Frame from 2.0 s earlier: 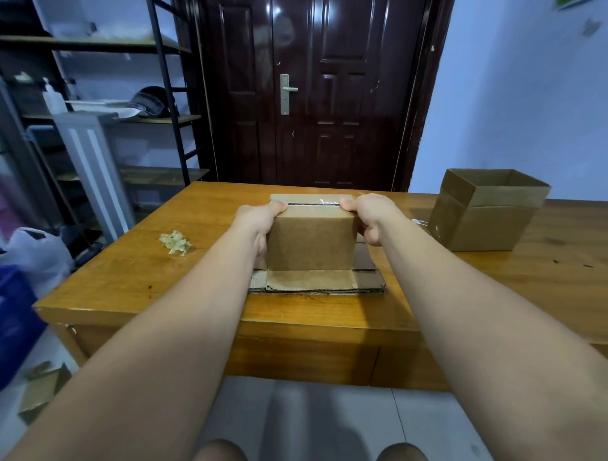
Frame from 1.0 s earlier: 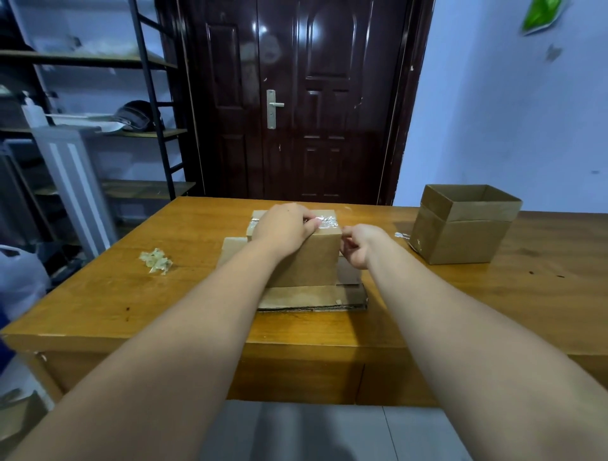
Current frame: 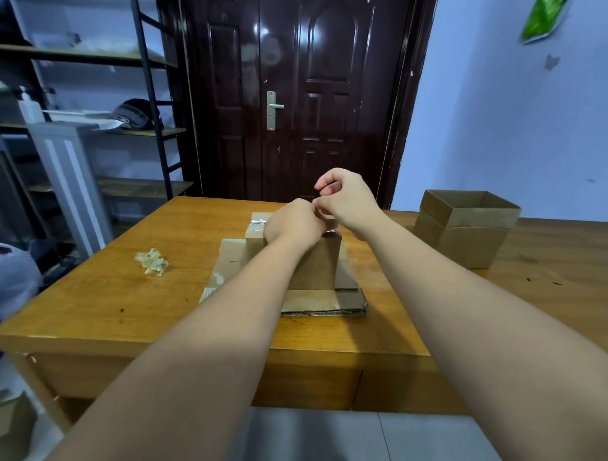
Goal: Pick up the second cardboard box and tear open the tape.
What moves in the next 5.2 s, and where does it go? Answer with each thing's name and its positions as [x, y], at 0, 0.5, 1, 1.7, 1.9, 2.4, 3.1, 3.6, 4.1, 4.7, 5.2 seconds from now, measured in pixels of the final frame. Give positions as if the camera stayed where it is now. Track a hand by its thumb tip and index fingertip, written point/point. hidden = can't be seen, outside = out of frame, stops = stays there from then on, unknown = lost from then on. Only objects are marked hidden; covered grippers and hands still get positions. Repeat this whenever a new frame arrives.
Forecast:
short strip of clear tape: [321, 204] [305, 199] [270, 175] hidden hidden hidden hidden hidden hidden hidden hidden
left hand: [331, 219]/[319, 226] [298, 206]/[299, 211] [278, 191]/[267, 181] [169, 229]/[181, 224] [146, 245]/[154, 244] [161, 259]/[146, 265] [192, 237]/[182, 263] [171, 250]/[160, 218] [150, 258]/[151, 228] [166, 247]/[156, 261] [156, 274]/[163, 275]
right hand: [316, 203]/[316, 188] [328, 220]/[320, 212] [329, 229]/[310, 214] [332, 227]/[313, 211] stops

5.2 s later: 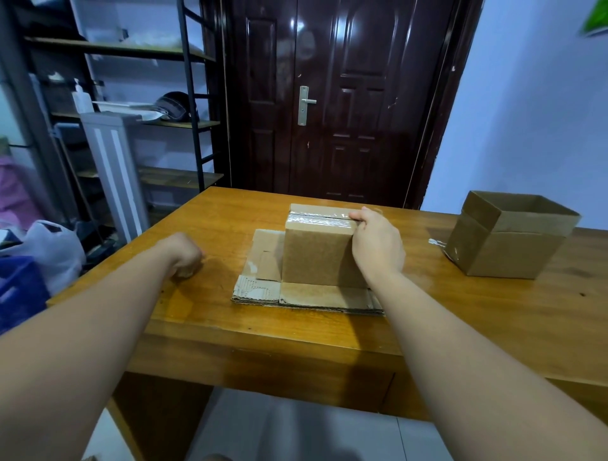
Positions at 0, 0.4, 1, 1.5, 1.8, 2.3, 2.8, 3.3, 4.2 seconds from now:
left hand: [193, 260]/[199, 261] [202, 233]/[208, 235] [300, 204]/[279, 211] [300, 209]/[288, 225] [300, 209]/[292, 225] [300, 209]/[277, 220] [301, 210]/[289, 228] [285, 230]/[282, 230] [271, 219]/[277, 217]

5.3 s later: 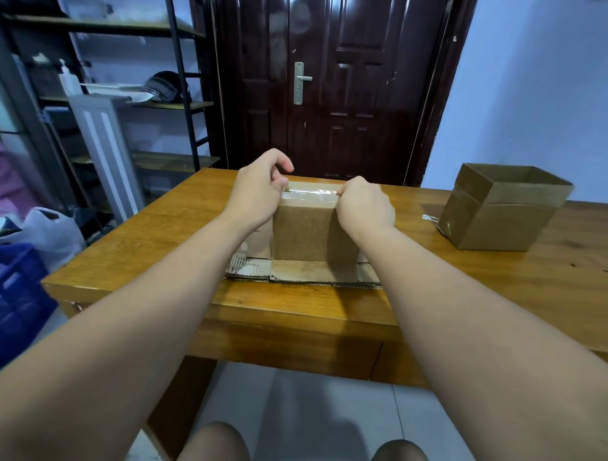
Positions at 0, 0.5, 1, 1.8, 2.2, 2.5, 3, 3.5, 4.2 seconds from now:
long strip of clear packing tape: [306, 193] [324, 189] [340, 174] [359, 177] [393, 185] [462, 239] [422, 231] [390, 216] [328, 152]
left hand: [281, 175]/[291, 168] [322, 166]/[327, 153] [339, 140]/[344, 127] [323, 189]/[320, 185] [341, 200]/[331, 178] [342, 210]/[329, 177] [342, 213]/[328, 178] [344, 213]/[329, 177] [325, 187]/[305, 157]
right hand: [356, 201]/[346, 191] [351, 195]/[343, 191] [324, 188]/[334, 189] [353, 176]/[356, 188] [383, 184]/[375, 197] [459, 247]/[441, 235] [428, 249]/[417, 240] [404, 197]/[389, 207] [321, 158]/[331, 144]

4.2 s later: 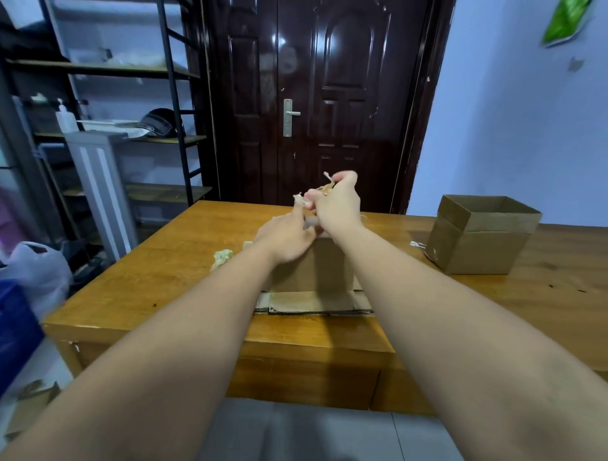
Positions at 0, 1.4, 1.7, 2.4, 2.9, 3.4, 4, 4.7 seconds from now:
crumpled wad of tape: [222, 259] hidden hidden hidden hidden hidden [185, 242] hidden
left hand: [319, 221]/[300, 193] [244, 220]/[252, 223] [221, 235]/[227, 221] [214, 259]/[220, 255] [212, 247]/[209, 229] [210, 233]/[209, 259] [197, 232]/[193, 260] [232, 209]/[244, 218]
right hand: [315, 195]/[324, 182] [280, 217]/[278, 211] [282, 216]/[279, 210] [281, 216]/[278, 211] [281, 216]/[278, 210] [282, 216]/[278, 210] [281, 215]/[278, 210] [281, 216]/[282, 206]

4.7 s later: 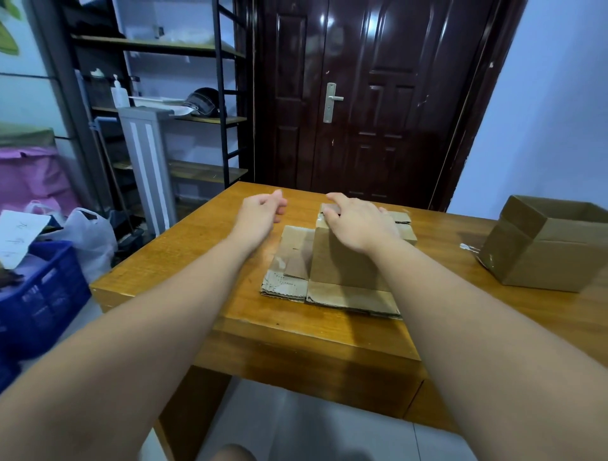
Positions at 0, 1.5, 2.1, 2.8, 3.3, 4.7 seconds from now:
small brown cardboard box: [357, 257] [370, 261] [369, 255] [366, 254] [371, 249] [373, 236]
left hand: [278, 192]/[288, 202] [354, 248]/[335, 198] [345, 219]/[331, 217] [330, 220]/[350, 226] [329, 200]/[334, 162] [321, 241]/[322, 237]
right hand: [329, 204]/[328, 193] [374, 238]/[398, 217] [371, 249]/[409, 213] [371, 219]/[365, 220] [385, 221]/[383, 219] [423, 234]/[429, 248]

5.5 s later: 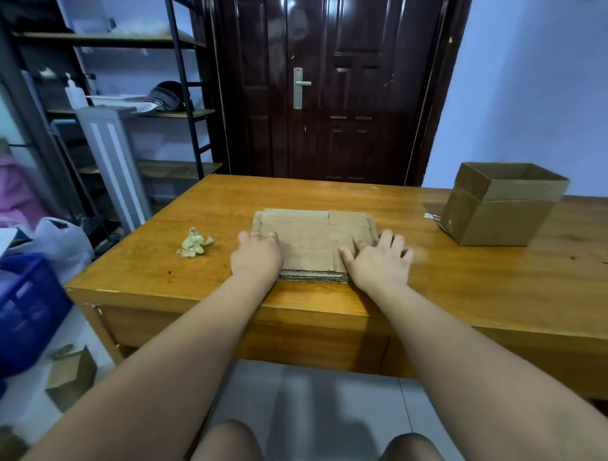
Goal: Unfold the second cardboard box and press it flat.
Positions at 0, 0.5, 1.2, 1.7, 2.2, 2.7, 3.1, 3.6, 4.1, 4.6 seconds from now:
taller brown cardboard box: [502, 204] [502, 204] [502, 204] [517, 190] [370, 129] [298, 174] [318, 211] [321, 215] [319, 219] [318, 223]
left hand: [261, 240]/[267, 237] [290, 241]/[289, 238] [339, 247]/[335, 232] [329, 245]/[328, 231] [327, 227]/[320, 215] [240, 167]/[278, 188] [267, 229]/[272, 226] [265, 210]/[268, 217] [266, 229]/[269, 214] [294, 155]/[297, 162]
right hand: [344, 243]/[359, 240] [345, 244]/[357, 236] [432, 216]/[437, 188] [475, 199]/[469, 201] [405, 128]/[397, 129] [347, 188]/[336, 190] [358, 229]/[348, 229] [360, 233]/[358, 228] [364, 240]/[359, 239] [360, 234]/[354, 221]

